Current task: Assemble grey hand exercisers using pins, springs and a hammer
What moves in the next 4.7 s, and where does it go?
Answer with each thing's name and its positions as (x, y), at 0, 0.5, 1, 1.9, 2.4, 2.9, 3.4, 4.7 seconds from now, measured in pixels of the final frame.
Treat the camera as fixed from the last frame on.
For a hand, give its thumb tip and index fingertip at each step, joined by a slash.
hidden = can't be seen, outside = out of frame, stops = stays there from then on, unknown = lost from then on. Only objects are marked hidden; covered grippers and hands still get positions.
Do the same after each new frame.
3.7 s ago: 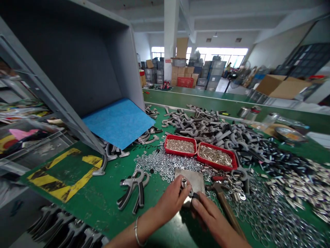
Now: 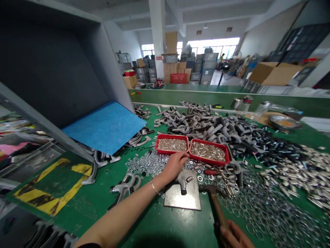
grey exerciser handle with spring socket: (182, 180) (182, 183) (184, 188) (185, 192) (184, 200) (183, 209) (181, 219) (186, 230)
grey hooked exerciser handle: hidden hidden hidden hidden hidden hidden (156, 201) (182, 216)
left hand: (188, 160)/(190, 160) (183, 174)/(180, 176) (190, 184)/(186, 177) (185, 203)/(182, 177) (170, 132)/(174, 132) (164, 129)/(166, 131) (162, 188)/(166, 184) (181, 238)/(182, 210)

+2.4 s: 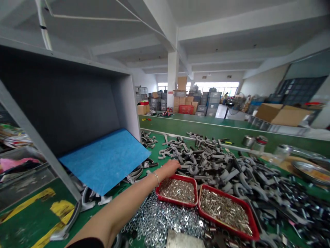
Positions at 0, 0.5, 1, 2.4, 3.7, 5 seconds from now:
wooden-handled claw hammer: (219, 240) (219, 240) (219, 240) (219, 240) (219, 240) outside
left hand: (176, 171)/(181, 171) (169, 167)/(171, 170) outside outside (210, 203)/(210, 206) outside

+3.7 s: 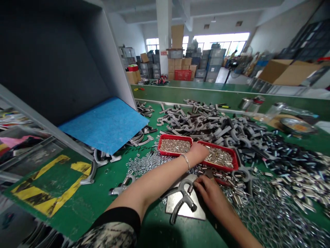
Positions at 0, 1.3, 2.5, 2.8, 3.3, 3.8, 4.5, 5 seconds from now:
wooden-handled claw hammer: (209, 174) (210, 195) (216, 205) (218, 208) stops
red-handled tool: (222, 182) hidden (206, 180) (194, 178) (185, 173) hidden hidden hidden
grey exerciser handle with spring socket: (180, 205) (177, 209) (174, 214) (175, 215) (175, 213) (174, 210) stops
grey hooked exerciser handle: (179, 187) (188, 181) (189, 205) stops
black adjusting screw: (193, 207) (193, 209) hidden hidden hidden hidden (166, 193) (166, 193)
left hand: (204, 153)/(203, 155) (188, 202)/(188, 186) (178, 203)/(178, 189) (179, 203)/(177, 191) (178, 204)/(178, 191) (177, 184)/(176, 179) (168, 146)/(167, 145) (173, 147)/(171, 143)
right hand: (197, 182)/(196, 186) (216, 206)/(206, 189) (201, 180)/(201, 183) (188, 180)/(190, 183) (179, 179)/(182, 183) unknown

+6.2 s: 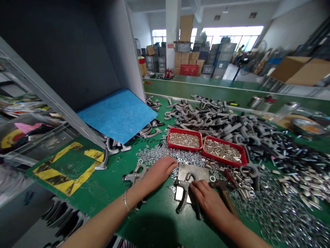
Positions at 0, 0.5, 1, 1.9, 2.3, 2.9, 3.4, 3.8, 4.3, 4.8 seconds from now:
wooden-handled claw hammer: (228, 200) (228, 200) (228, 200) (223, 195) (215, 194) (220, 198) (223, 188) (209, 178) (232, 189) (232, 192)
grey exerciser handle with spring socket: (184, 197) (183, 201) (182, 204) (183, 198) (183, 196) (184, 197) (186, 198) (185, 198) (193, 206) (193, 205)
grey hooked exerciser handle: (196, 200) (198, 198) (198, 198) (196, 195) (196, 195) (198, 196) (199, 196) (198, 196) (208, 208) (207, 208)
left hand: (178, 166)/(178, 168) (190, 184)/(188, 185) (190, 192)/(191, 189) (179, 137)/(178, 136) (187, 168)/(187, 171) (191, 170)/(189, 173) (189, 170)/(189, 164) (182, 183)/(181, 183) (193, 192)/(192, 186) (196, 178)/(196, 181)
right hand: (196, 193)/(188, 187) (212, 206)/(205, 198) (218, 211)/(210, 202) (218, 208)/(213, 204) (218, 202)/(213, 209) (219, 204)/(215, 206) (225, 196)/(220, 198) (212, 182)/(211, 189) (232, 189)/(226, 198) (231, 193)/(227, 201)

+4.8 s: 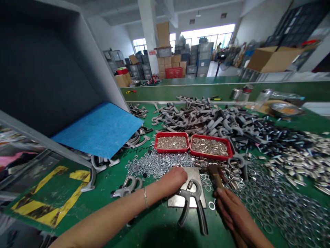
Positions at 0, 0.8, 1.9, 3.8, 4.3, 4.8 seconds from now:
wooden-handled claw hammer: (220, 186) (223, 189) (223, 187) (231, 203) stops
grey exerciser handle with spring socket: (186, 208) (185, 208) (182, 208) (121, 204) stops
grey hooked exerciser handle: (200, 207) (200, 208) (198, 207) (133, 195) stops
left hand: (185, 179)/(186, 182) (192, 177)/(190, 180) (194, 183)/(193, 184) (132, 161)/(135, 160) (143, 150)/(142, 147) (138, 151)/(137, 148)
right hand: (218, 188)/(217, 196) (218, 189)/(219, 198) (218, 189)/(219, 199) (206, 171)/(205, 169) (196, 164)/(198, 163) (199, 177)/(196, 173)

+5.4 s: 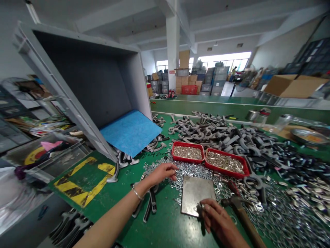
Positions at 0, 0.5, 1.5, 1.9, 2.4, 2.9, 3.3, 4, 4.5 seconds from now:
metal coil spring: (201, 207) (204, 210) (214, 207) (209, 212) (212, 207) (207, 205) (209, 197) (207, 209) (190, 196)
grey exerciser handle with spring socket: hidden hidden hidden hidden hidden (166, 137) (184, 189) (192, 226) (186, 215)
left hand: (176, 171)/(177, 171) (183, 181)/(184, 178) (203, 206)/(202, 205) (209, 212)/(206, 211) (198, 209)/(199, 204) (168, 144)/(169, 141) (186, 188)/(187, 179) (202, 226)/(198, 211) (192, 202)/(194, 208)
right hand: (207, 205)/(202, 206) (209, 208)/(202, 208) (217, 201)/(214, 203) (212, 206)/(209, 211) (214, 208)/(207, 205) (208, 203)/(206, 203) (208, 196)/(208, 195) (202, 210)/(201, 206) (227, 227)/(227, 233)

